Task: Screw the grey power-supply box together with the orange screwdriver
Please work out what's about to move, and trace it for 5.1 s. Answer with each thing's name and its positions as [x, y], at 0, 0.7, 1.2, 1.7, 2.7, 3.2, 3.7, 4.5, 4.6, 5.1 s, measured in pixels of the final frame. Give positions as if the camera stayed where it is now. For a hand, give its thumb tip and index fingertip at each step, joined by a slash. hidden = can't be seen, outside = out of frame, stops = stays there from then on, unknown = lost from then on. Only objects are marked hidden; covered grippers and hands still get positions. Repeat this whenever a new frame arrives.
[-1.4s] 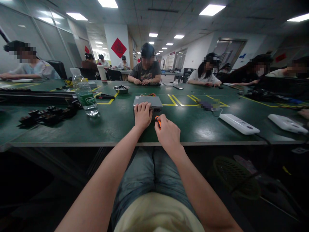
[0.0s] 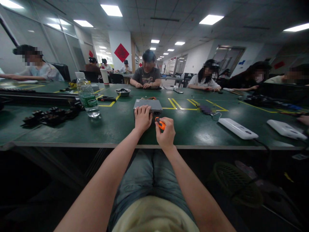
orange and black screwdriver: [160, 122] [160, 118] [162, 119] [162, 118] [162, 119] [164, 118] [163, 118] [162, 118] [164, 118] [172, 118]
right hand: [158, 124]/[159, 120] [157, 123]/[158, 122] [158, 120]/[162, 118] [159, 121]/[163, 116] [160, 121]/[161, 117] [162, 120]/[163, 115] [161, 120]/[164, 116] [160, 121]/[162, 117] [162, 121]/[164, 117] [169, 119]/[173, 116]

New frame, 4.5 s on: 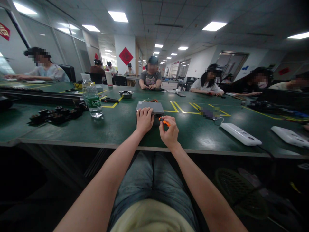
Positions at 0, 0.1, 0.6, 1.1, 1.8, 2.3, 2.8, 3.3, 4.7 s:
orange and black screwdriver: [164, 121] [165, 120] [173, 121] [169, 125] [171, 124] [170, 123] [172, 122] [170, 123] [168, 122]
right hand: [162, 124]/[163, 119] [163, 124]/[166, 119] [171, 122]/[175, 119] [165, 124]/[164, 123] [169, 123]/[169, 121] [168, 124]/[171, 121] [170, 123]/[173, 120] [167, 122]/[169, 120] [166, 123]/[167, 120]

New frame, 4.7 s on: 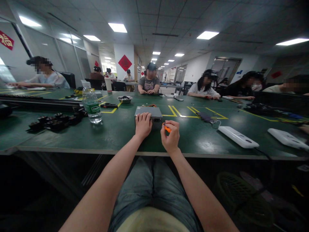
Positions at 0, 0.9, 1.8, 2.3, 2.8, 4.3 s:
orange and black screwdriver: [166, 127] [168, 126] [166, 128] [164, 128] [160, 128] [160, 127]
right hand: [164, 127]/[165, 125] [166, 127]/[167, 124] [163, 128]/[163, 126] [163, 128]/[163, 127] [159, 130]/[159, 129] [158, 131]/[158, 126]

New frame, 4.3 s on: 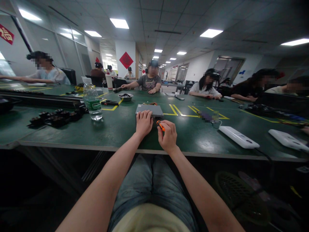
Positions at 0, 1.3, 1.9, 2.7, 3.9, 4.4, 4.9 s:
orange and black screwdriver: [161, 126] [160, 126] [160, 125] [159, 129] [158, 133] [157, 131] [164, 126]
right hand: [159, 129]/[160, 124] [160, 129]/[158, 124] [159, 129]/[159, 126] [158, 131]/[158, 130] [155, 132]/[155, 128] [153, 135]/[154, 132] [163, 131]/[161, 129]

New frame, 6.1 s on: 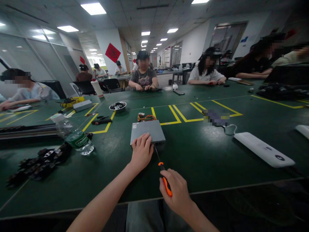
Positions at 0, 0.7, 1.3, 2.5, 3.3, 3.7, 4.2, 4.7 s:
orange and black screwdriver: [162, 169] [162, 169] [158, 171] [163, 166] [165, 169] [178, 181] [174, 183] [165, 165]
left hand: [151, 146]/[152, 139] [151, 146]/[152, 139] [150, 147]/[152, 139] [153, 145]/[153, 138] [153, 148]/[154, 140] [159, 156]/[159, 148] [158, 157]/[159, 148] [154, 145]/[155, 139]
right hand: [162, 180]/[159, 174] [162, 180]/[159, 172] [157, 182]/[155, 174] [160, 181]/[161, 171] [166, 184]/[162, 172] [182, 193]/[181, 176] [174, 196]/[175, 180] [167, 173]/[163, 165]

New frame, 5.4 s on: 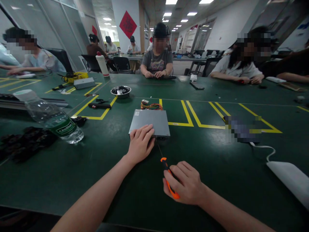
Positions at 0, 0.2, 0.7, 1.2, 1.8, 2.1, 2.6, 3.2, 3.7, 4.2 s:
orange and black screwdriver: [165, 164] [164, 163] [161, 166] [162, 166] [162, 166] [171, 170] [177, 166] [170, 167] stops
right hand: [165, 179]/[161, 174] [163, 179]/[162, 174] [156, 184]/[157, 177] [158, 186]/[158, 174] [159, 183]/[158, 173] [170, 184]/[167, 179] [177, 177]/[173, 175] [167, 175]/[166, 177] [166, 183]/[162, 178] [163, 190]/[161, 180]

